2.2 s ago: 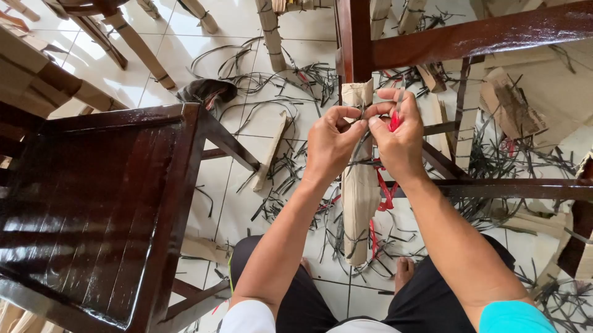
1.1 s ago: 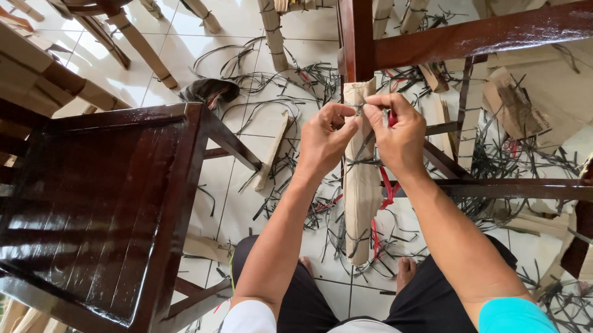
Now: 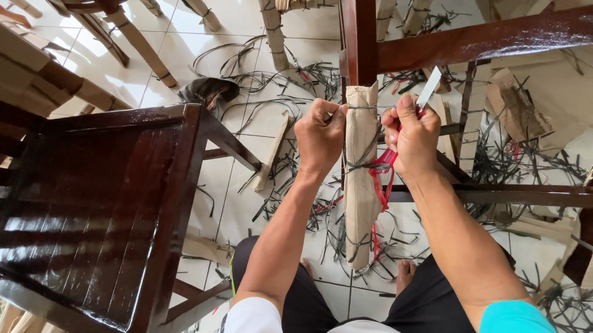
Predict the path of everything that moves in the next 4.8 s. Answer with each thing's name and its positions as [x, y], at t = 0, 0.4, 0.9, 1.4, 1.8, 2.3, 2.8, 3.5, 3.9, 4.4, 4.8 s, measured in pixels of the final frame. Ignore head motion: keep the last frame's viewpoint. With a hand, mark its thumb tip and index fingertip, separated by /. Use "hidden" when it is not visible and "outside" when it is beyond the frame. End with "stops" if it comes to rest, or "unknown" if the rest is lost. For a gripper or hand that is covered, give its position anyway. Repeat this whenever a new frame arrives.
red utility knife: [411, 120] [401, 121] [377, 145] [386, 141] [388, 140] [399, 129] [391, 131] [401, 120] [405, 123] [407, 140] [379, 136]
left hand: [343, 108]/[342, 114] [339, 117]/[342, 117] [360, 121]/[358, 119] [348, 113]/[348, 108] [346, 114]/[342, 100] [346, 120]/[339, 93] [354, 122]/[345, 94] [340, 112]/[334, 84] [337, 115]/[343, 110] [342, 124]/[341, 128] [345, 134]/[347, 137]
right hand: [407, 93]/[396, 115] [376, 107]/[377, 124] [356, 135]/[364, 138] [367, 136]/[369, 129] [370, 132]/[374, 125] [374, 117]/[383, 105] [363, 118]/[365, 109] [395, 106]/[401, 117] [397, 108]/[402, 119] [383, 138]/[398, 148] [359, 133]/[381, 139]

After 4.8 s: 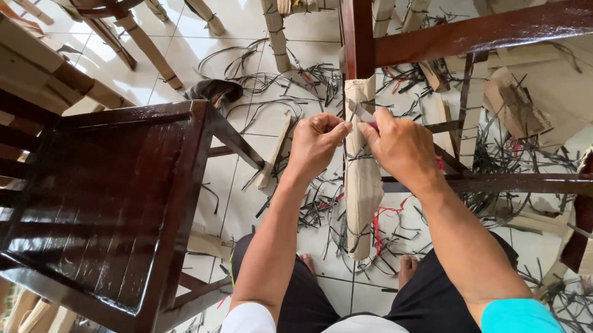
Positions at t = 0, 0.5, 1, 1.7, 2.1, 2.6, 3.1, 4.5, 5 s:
red utility knife: [380, 129] [398, 136] [374, 195] [558, 174] [433, 148] [422, 147] [412, 146] [401, 148] [412, 144]
black plastic tying strip: hidden [323, 139] [340, 166] [420, 150] [375, 146] [377, 146] [379, 135] stops
left hand: [347, 126]/[349, 130] [326, 116]/[331, 110] [329, 139]/[327, 136] [338, 141]/[332, 137] [337, 138]/[343, 143] [333, 136]/[349, 143] [331, 113]/[349, 105] [336, 116]/[367, 122] [336, 119]/[334, 111]
right hand: [360, 126]/[381, 131] [370, 123]/[365, 120] [351, 182]/[345, 179] [526, 150]/[523, 157] [410, 143]/[408, 140] [401, 141]/[394, 137] [390, 138]/[386, 136] [384, 146]/[377, 141] [390, 136]/[389, 138]

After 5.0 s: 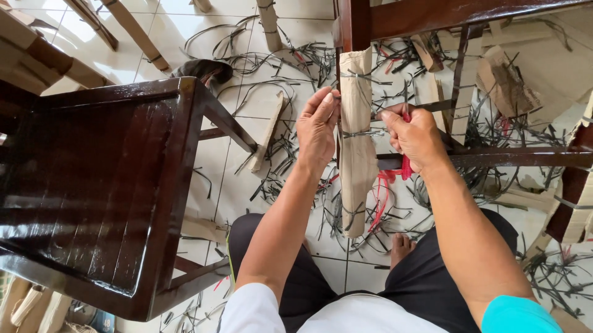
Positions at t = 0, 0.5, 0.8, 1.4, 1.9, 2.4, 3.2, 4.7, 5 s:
red utility knife: [407, 120] [419, 118] [417, 121] [417, 129] [420, 133] [375, 163] [389, 123] [388, 118] [395, 112]
black plastic tying strip: [372, 113] [372, 112] [373, 114] [344, 110] [351, 115] [352, 136] [365, 125] [355, 110] [357, 107]
left hand: [330, 96]/[328, 88] [335, 104]/[328, 93] [319, 102]/[319, 91] [330, 99]/[327, 92] [338, 109]/[337, 108] [345, 115]/[344, 117] [364, 127]/[365, 121] [352, 111]/[337, 104] [360, 114]/[342, 102]
right hand: [384, 113]/[383, 115] [396, 107]/[391, 111] [394, 112]/[388, 116] [393, 118]/[386, 123] [398, 119]/[387, 122] [355, 153]/[348, 156] [372, 111]/[380, 123] [370, 113]/[362, 109] [371, 100]/[371, 101]

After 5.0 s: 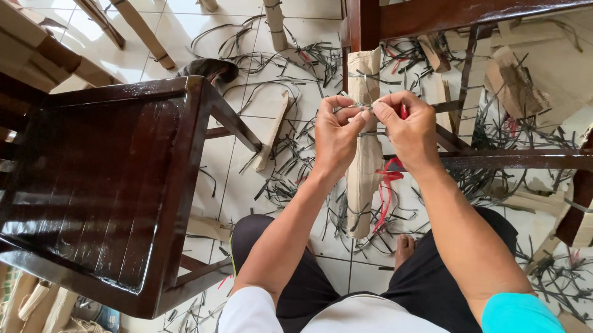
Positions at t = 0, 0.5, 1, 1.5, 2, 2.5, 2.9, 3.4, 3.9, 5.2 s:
red utility knife: [404, 113] [407, 105] [409, 109] [411, 108] [407, 112] [412, 111] [409, 115] [415, 114] [410, 117] [389, 119]
black plastic tying strip: [365, 107] [360, 105] [357, 105] [368, 104] [364, 107] [374, 105] [376, 106] [379, 107] [372, 103] [365, 102]
left hand: [368, 115]/[350, 103] [330, 113]/[335, 111] [340, 118]/[341, 118] [352, 109]/[354, 111] [338, 102]/[342, 107] [362, 99]/[363, 90] [365, 105]/[373, 96] [371, 102]/[374, 101] [362, 95]/[362, 93] [355, 93]/[348, 87]
right hand: [380, 101]/[379, 101] [391, 94]/[392, 103] [388, 95]/[391, 101] [390, 94]/[391, 102] [392, 100]/[391, 102] [391, 104]/[391, 108] [387, 105]/[388, 110] [391, 100]/[389, 85] [391, 102]/[390, 103] [367, 104]/[370, 95]

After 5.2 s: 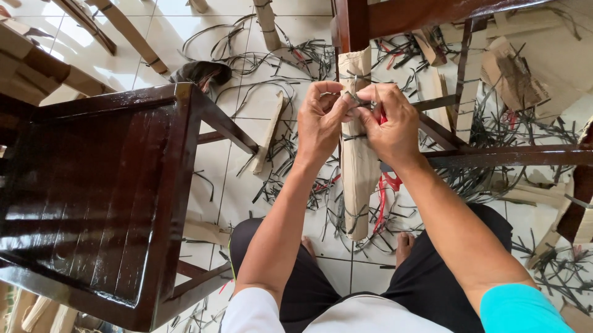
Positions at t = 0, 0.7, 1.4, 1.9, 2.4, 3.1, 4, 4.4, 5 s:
red utility knife: [383, 119] [378, 118] [382, 113] [406, 108] [409, 113] [389, 139] [446, 168] [472, 208] [379, 206]
left hand: [347, 94]/[340, 88] [343, 114]/[324, 74] [357, 113]/[357, 115] [327, 114]/[331, 122] [350, 110]/[355, 90] [325, 103]/[324, 124] [323, 156]/[313, 145] [364, 190]/[341, 185] [345, 193]/[338, 178]
right hand: [359, 105]/[363, 95] [360, 105]/[368, 114] [359, 100]/[361, 111] [386, 93]/[395, 105] [380, 105]/[385, 114] [372, 145]/[380, 136] [443, 138]/[436, 163] [442, 210]/[446, 219] [371, 211]/[369, 212]

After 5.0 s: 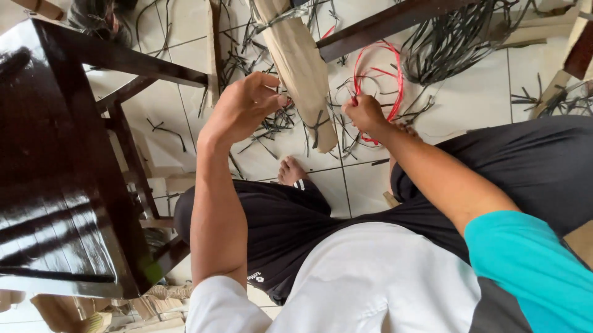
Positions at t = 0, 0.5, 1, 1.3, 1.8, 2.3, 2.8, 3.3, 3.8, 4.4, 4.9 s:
red utility knife: [356, 101] [335, 111] [351, 104] [425, 92] [450, 20] outside outside outside [347, 21] [334, 47] [363, 43]
long black plastic strip: [347, 109] [331, 111] [342, 97] [383, 79] [394, 53] [235, 30] [244, 3] [301, 101] [299, 22] [279, 30] [242, 33]
left hand: [287, 103]/[277, 86] [284, 58]/[267, 52] [297, 53]/[263, 43] [281, 38]/[270, 67] [384, 40]/[398, 1] [50, 38]/[61, 23] [17, 56]/[22, 44] [216, 20]/[227, 19] [296, 25]/[300, 13] [253, 19]/[261, 9] [164, 5]/[167, 5]
right hand: [348, 109]/[346, 111] [331, 113]/[336, 117] [348, 108]/[353, 110] [402, 97]/[403, 104] [389, 46]/[386, 32] [394, 13]/[384, 7] outside outside [307, 30]/[308, 29] [306, 47]/[309, 59] [345, 60]/[351, 72]

